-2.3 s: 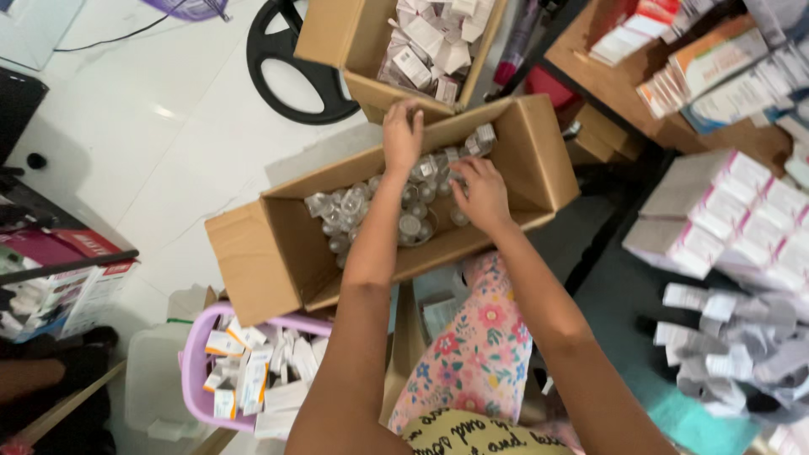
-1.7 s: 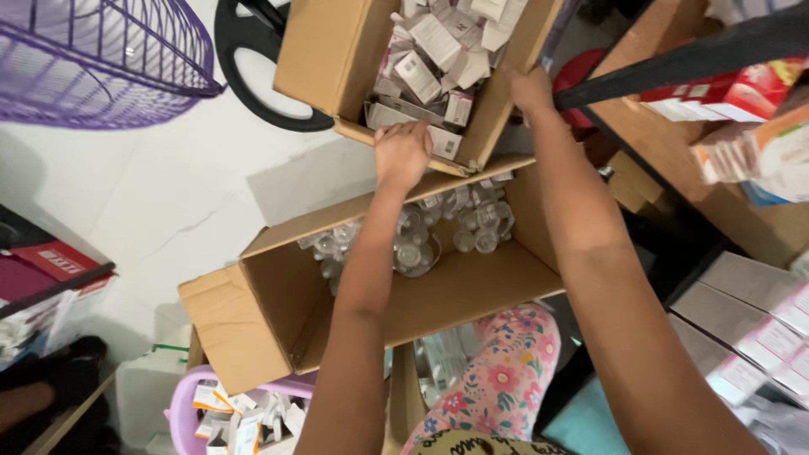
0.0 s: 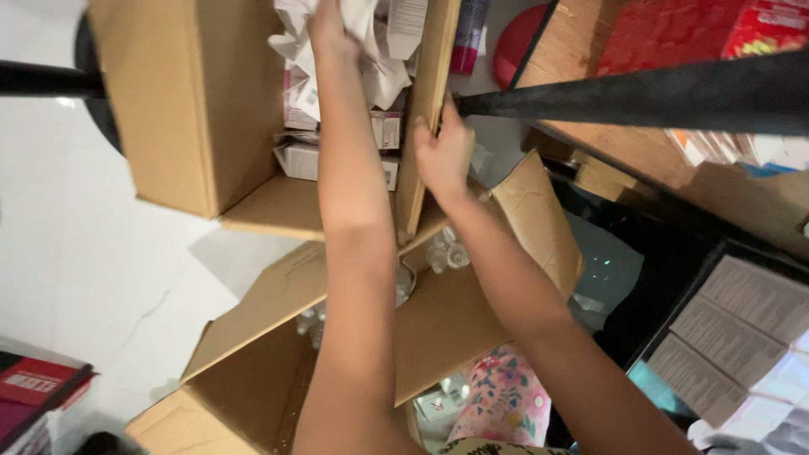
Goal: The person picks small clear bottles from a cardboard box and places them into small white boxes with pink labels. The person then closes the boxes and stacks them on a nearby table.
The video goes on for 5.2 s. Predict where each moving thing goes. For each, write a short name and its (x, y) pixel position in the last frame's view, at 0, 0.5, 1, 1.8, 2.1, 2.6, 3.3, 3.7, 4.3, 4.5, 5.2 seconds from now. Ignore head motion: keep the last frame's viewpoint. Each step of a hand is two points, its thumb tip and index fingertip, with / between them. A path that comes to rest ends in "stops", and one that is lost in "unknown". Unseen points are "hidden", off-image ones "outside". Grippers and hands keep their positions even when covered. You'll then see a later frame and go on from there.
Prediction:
cardboard box of empty white cartons: (284, 101) (241, 60) (288, 92) stops
bunch of flattened white and pink cartons: (348, 38) (302, 206) outside outside outside outside outside outside outside stops
small partly folded white carton: hidden (254, 11) (525, 223) (323, 135) (322, 157) stops
left hand: outside (315, 174)/(299, 143) (468, 353)/(453, 318) (312, 304)/(274, 269) (525, 345)/(501, 286) outside/(638, 409) (628, 428)/(630, 397) (632, 428)/(632, 394) (635, 422)/(635, 383) (511, 384)/(508, 347) (381, 317)/(372, 296)
right hand: (423, 117)/(441, 84) (408, 130)/(414, 87) (552, 374)/(558, 328) (576, 366)/(582, 342) (599, 401)/(605, 376) outside/(686, 434) outside outside (736, 447)/(755, 454) outside (400, 381)/(397, 367)

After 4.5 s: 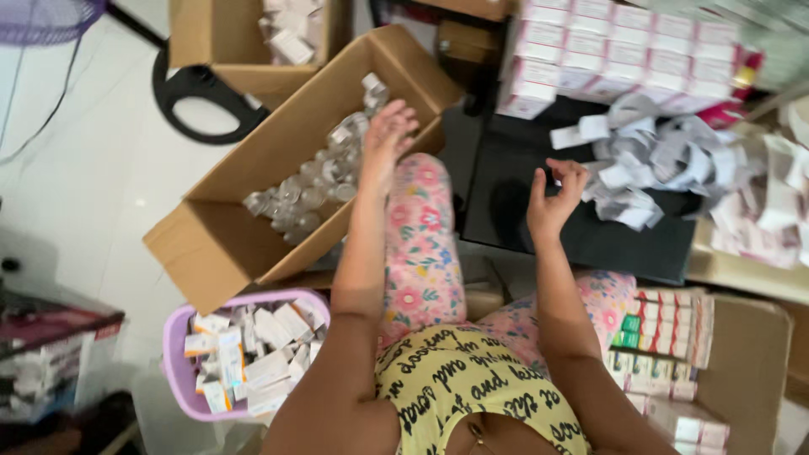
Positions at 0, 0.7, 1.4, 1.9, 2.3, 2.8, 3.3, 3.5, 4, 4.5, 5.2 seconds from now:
small clear bottle: hidden hidden hidden (331, 180) (347, 185) (345, 144) (529, 183) (538, 182) (538, 182) (533, 183) (522, 177)
small clear bottle: hidden hidden hidden hidden hidden (311, 183) (409, 134) (503, 157) (554, 226) (561, 215) (568, 201)
left hand: (396, 127)/(397, 114) (349, 212)/(343, 202) (359, 208)/(356, 197) (329, 179)/(347, 178) (352, 149)/(342, 132) (307, 183)/(303, 173) (394, 146)/(406, 121) (488, 165)/(493, 135) (523, 212)/(508, 160) (531, 198)/(534, 163) (541, 190)/(517, 147)
right hand: (539, 170)/(549, 165) (336, 181)/(333, 168) (329, 189)/(329, 177) (327, 192)/(326, 169) (349, 197)/(343, 178) (353, 165)/(347, 141) (537, 191)/(536, 164) (557, 194)/(583, 160) (550, 225)/(565, 214) (543, 225)/(573, 202) (611, 210)/(639, 194)

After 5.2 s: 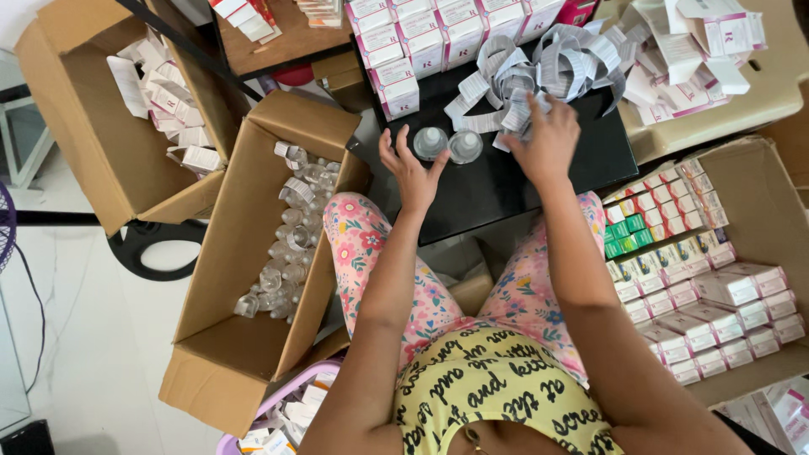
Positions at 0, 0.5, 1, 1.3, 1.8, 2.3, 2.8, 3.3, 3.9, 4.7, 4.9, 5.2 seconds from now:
small clear bottle: (465, 147) (465, 147) (465, 147) (477, 148) (487, 161) (486, 161) (489, 165) (488, 160) (493, 154) stops
curled printed paper leaflet: (516, 129) (495, 170) (482, 135) (483, 142) (487, 171) (485, 176) (485, 180) (486, 175) (495, 164) (495, 164) (495, 164) hidden
small white carton with pink label: hidden hidden hidden hidden hidden hidden hidden hidden (771, 36) (746, 29) outside (555, 98)
left hand: (449, 152)/(404, 128) (470, 175)/(449, 148) (455, 161)/(461, 146) (469, 170)/(468, 144) (482, 175)/(473, 148) (477, 177)/(462, 156) (483, 190)/(467, 159) (481, 196)/(467, 161) (486, 196)/(460, 158) (486, 176)/(460, 147) (502, 175)/(468, 143) (528, 182)/(492, 135)
right hand: (518, 134)/(531, 106) (506, 177)/(510, 157) (496, 147)/(499, 131) (495, 161)/(494, 142) (496, 173)/(501, 147) (479, 188)/(506, 155) (486, 184)/(508, 156) (482, 179)/(512, 147) (584, 147)/(592, 144) (707, 44)/(715, 35) (748, 37)/(771, 15) (597, 148)/(577, 135)

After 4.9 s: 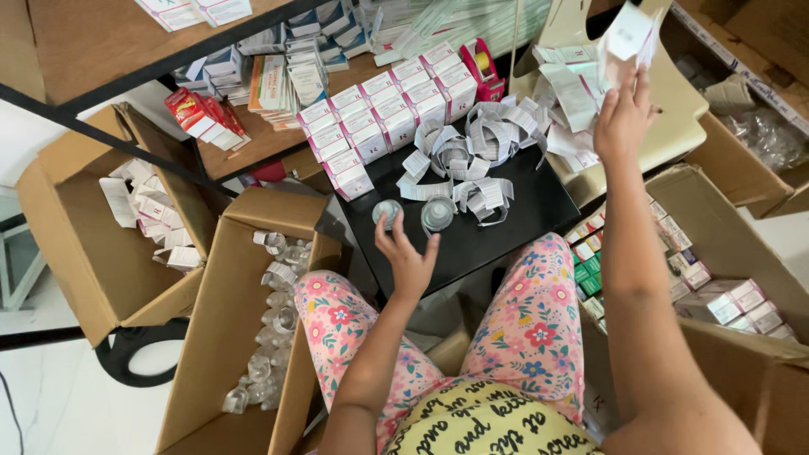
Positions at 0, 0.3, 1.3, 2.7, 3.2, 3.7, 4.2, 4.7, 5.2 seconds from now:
small clear bottle: (437, 214) (437, 214) hidden (444, 219) (435, 224) (444, 262) (468, 221) (466, 240) (470, 219)
curled printed paper leaflet: (434, 225) hidden hidden (434, 229) (426, 233) (435, 278) (462, 228) (461, 247) (474, 218)
small white carton with pink label: (628, 44) (453, 170) (394, 266) (328, 235) (345, 230) (407, 251) (425, 238) (418, 238) (442, 239)
left hand: (438, 236)/(401, 212) (456, 240)/(409, 207) (400, 243)/(395, 223) (305, 234)/(318, 213) (325, 247)/(347, 230) (384, 259)/(409, 253) (403, 249)/(425, 248) (395, 251)/(412, 249) (418, 244)/(424, 253)
right hand: (611, 97)/(625, 78) (505, 203)/(491, 193) (441, 196)/(434, 182) (425, 244)/(461, 203) (427, 240)/(443, 209) (458, 277)/(430, 246) (474, 231)/(463, 211) (480, 243)/(455, 225) (490, 215)/(469, 206)

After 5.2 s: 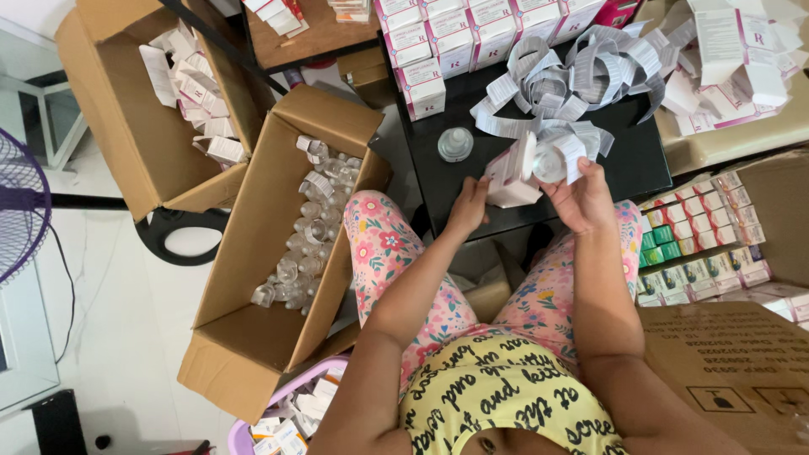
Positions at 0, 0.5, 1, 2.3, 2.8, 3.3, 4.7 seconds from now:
small clear bottle: (554, 159) (535, 170) (541, 148) (504, 189) (509, 191) (509, 190) hidden
curled printed paper leaflet: (564, 158) (539, 173) (557, 147) hidden hidden hidden hidden
small white carton with pink label: (513, 176) (501, 187) (500, 179) (501, 189) (504, 190) (506, 189) (509, 167)
left hand: (480, 177)/(482, 189) (504, 214)/(487, 150) (471, 190)/(487, 161) (508, 214)/(488, 156) (508, 216)/(489, 158) (508, 218)/(493, 160) (483, 198)/(475, 149)
right hand: (584, 157)/(559, 143) (559, 170)/(533, 155) (569, 142)/(538, 133) (517, 208)/(500, 169) (522, 206)/(496, 173) (528, 201)/(497, 174) (540, 163)/(541, 154)

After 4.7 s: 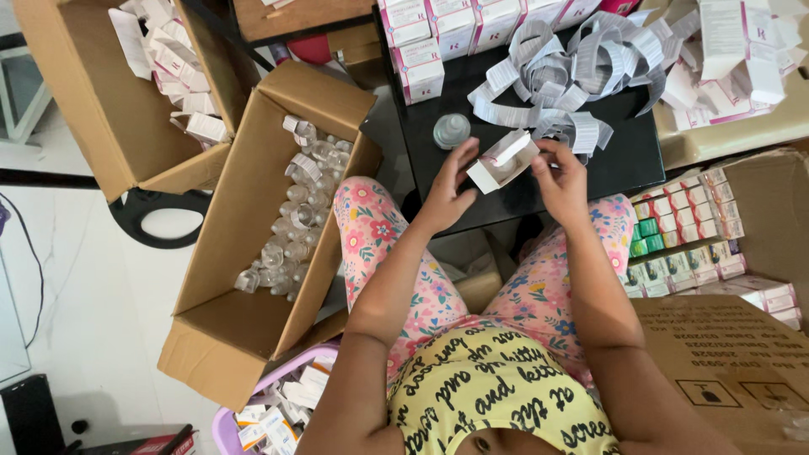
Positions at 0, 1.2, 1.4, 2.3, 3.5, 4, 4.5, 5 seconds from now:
small white carton with pink label: (503, 162) (510, 167) (510, 167) (510, 165) (475, 78) (461, 61) stops
curled printed paper leaflet: (501, 111) (501, 111) (501, 111) (501, 111) (501, 111) (501, 111) (479, 111) (491, 125)
left hand: (476, 193)/(469, 142) (498, 173)/(494, 139) (483, 179)/(496, 141) (491, 175)/(485, 142) (466, 152)/(445, 120) (464, 152)/(442, 119) (462, 150)/(444, 117) (465, 157)/(442, 119)
right hand: (534, 159)/(535, 149) (526, 159)/(528, 152) (524, 173)/(525, 164) (500, 186)/(512, 158) (493, 92)/(498, 49) (481, 108)/(491, 36) (499, 118)/(488, 96) (482, 138)/(483, 108)

